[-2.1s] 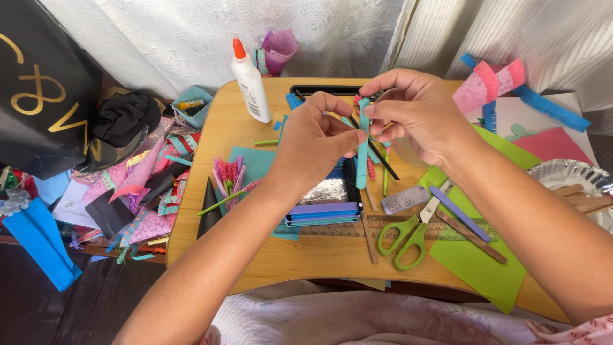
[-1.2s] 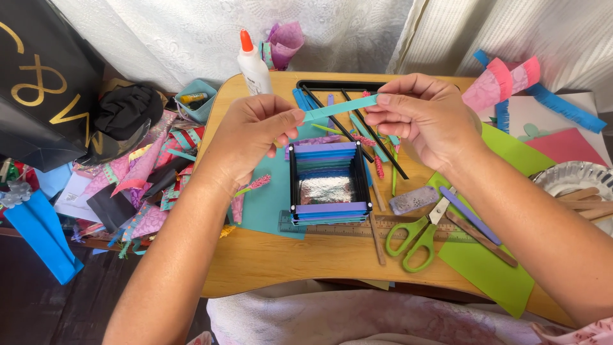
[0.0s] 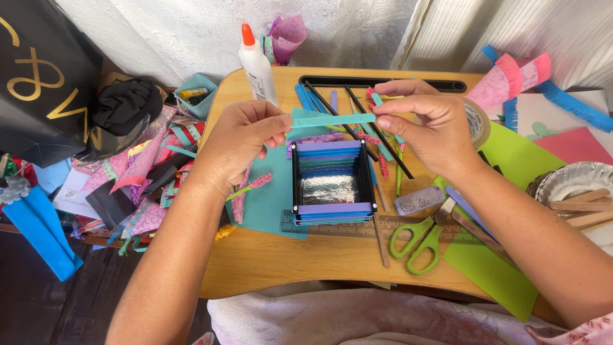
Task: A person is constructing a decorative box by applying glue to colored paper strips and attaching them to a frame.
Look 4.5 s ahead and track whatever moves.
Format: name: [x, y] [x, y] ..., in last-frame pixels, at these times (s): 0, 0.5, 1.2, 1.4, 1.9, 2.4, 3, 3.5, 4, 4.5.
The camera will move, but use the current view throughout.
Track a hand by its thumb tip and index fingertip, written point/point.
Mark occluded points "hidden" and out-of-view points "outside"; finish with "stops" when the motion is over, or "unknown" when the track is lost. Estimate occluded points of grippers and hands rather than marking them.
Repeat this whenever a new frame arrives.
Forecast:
teal craft stick: [332, 120] [334, 124] [328, 135] [328, 137] [329, 138] stops
left hand: [288, 123]/[289, 128] [292, 127]/[288, 128] [292, 136]/[283, 138] stops
right hand: [373, 121]/[374, 109] [371, 123]/[373, 112] [366, 131]/[366, 124] [367, 135]/[367, 127] [365, 137]/[365, 130] stops

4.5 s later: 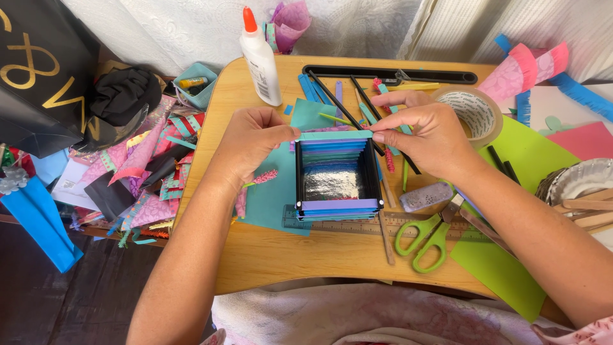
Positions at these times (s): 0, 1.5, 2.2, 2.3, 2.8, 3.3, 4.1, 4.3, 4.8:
colorful square stick box: [336, 179] [336, 179] [336, 179] [336, 179] [336, 179] [335, 176] [333, 177] [330, 180] [324, 184]
left hand: [296, 134]/[287, 136] [270, 120]/[282, 102] [253, 155]/[262, 135] [255, 142]/[263, 125] [279, 130]/[284, 114] [234, 147]/[238, 132] [228, 159]/[227, 143] [230, 159]/[229, 142] [232, 153]/[232, 140]
right hand: [372, 135]/[372, 129] [394, 115]/[378, 101] [424, 109]/[400, 90] [425, 114]/[401, 92] [388, 255]/[373, 239] [332, 230]/[340, 205] [343, 220]/[345, 209] [344, 224]/[347, 214] [339, 203]/[357, 209]

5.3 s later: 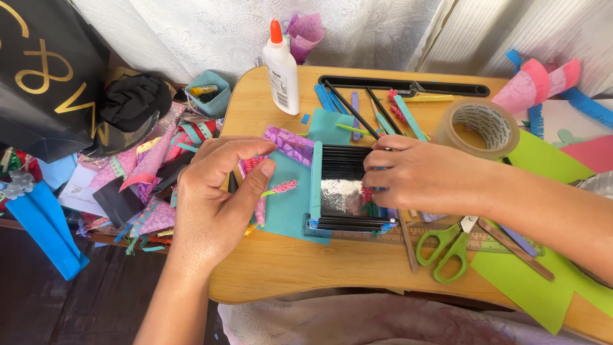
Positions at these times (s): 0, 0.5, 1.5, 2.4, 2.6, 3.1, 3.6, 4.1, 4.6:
pink paper flower with dark green stem: [367, 196] [367, 196] hidden hidden hidden hidden hidden [270, 169] [280, 163]
left hand: [268, 164]/[269, 150] [277, 185]/[278, 168] [280, 254]/[280, 240] [278, 254]/[279, 244] [277, 257]/[278, 245] [276, 256]/[279, 246] [277, 256]/[280, 246] [275, 260]/[276, 250] [283, 255]/[282, 244]
right hand: [383, 191]/[397, 196] [397, 174]/[375, 180] [381, 174]/[382, 189] [371, 180]/[377, 195] [361, 178]/[372, 191] [368, 167]/[376, 186] [357, 159]/[385, 178] [292, 130]/[290, 139] [375, 71]/[363, 70]

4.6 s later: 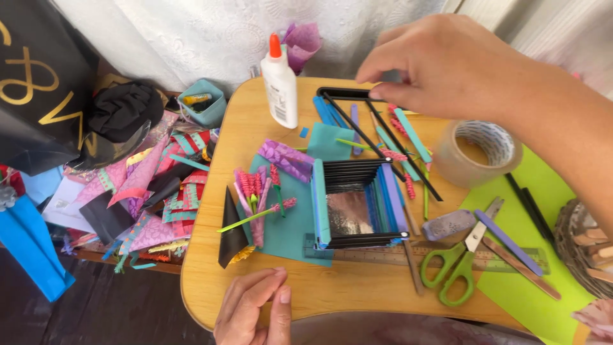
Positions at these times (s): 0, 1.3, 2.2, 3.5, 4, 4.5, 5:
teal craft stick: [413, 135] [432, 121] [455, 176] [414, 189] [413, 190] [404, 196] [403, 197]
left hand: [285, 285]/[284, 273] [311, 276]/[307, 259] [441, 128]/[439, 137] [401, 142]/[405, 143] [399, 147]/[402, 146] [360, 147]/[392, 157] [362, 145]/[391, 158]
right hand: [379, 91]/[367, 90] [415, 120]/[412, 89] [438, 157]/[441, 119] [425, 238]/[431, 236] [425, 235]/[434, 233] [418, 238]/[441, 222] [420, 234]/[440, 218]

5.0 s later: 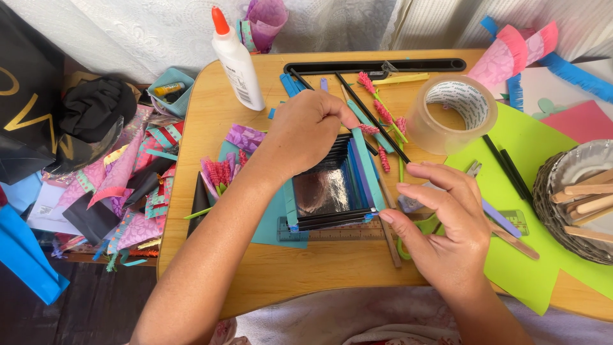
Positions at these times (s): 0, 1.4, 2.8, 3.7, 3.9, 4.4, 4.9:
teal craft stick: [368, 170] [367, 171] [366, 174] [366, 174] [368, 186] stops
left hand: [322, 119]/[356, 130] [331, 117]/[355, 133] [328, 119]/[356, 124] [345, 150]/[383, 152] [349, 167]/[386, 179] [353, 171]/[377, 184] [347, 171]/[377, 184]
right hand: [384, 207]/[402, 189] [382, 208]/[400, 189] [409, 203]/[415, 189] [411, 209]/[413, 200] [411, 207]/[411, 199] [414, 208]/[409, 202] [412, 209]/[406, 202]

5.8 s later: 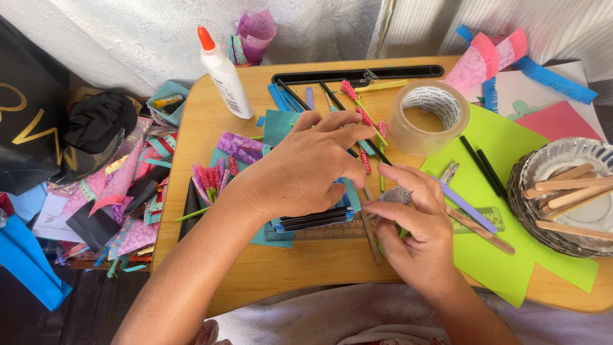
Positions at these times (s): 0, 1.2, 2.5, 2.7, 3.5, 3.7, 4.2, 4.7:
teal craft stick: [350, 187] [349, 187] [343, 172] stops
left hand: [334, 185]/[356, 195] [333, 185]/[353, 191] [307, 128]/[322, 140] [308, 129]/[316, 148] [311, 127]/[320, 145] [309, 130]/[317, 147] [308, 131]/[323, 145] [307, 131]/[323, 143]
right hand: [387, 212]/[363, 209] [391, 210]/[367, 207] [362, 208]/[361, 202] [360, 207]/[360, 203] [358, 205]/[361, 200] [359, 205]/[362, 201] [371, 203]/[364, 202] [364, 204]/[362, 203]

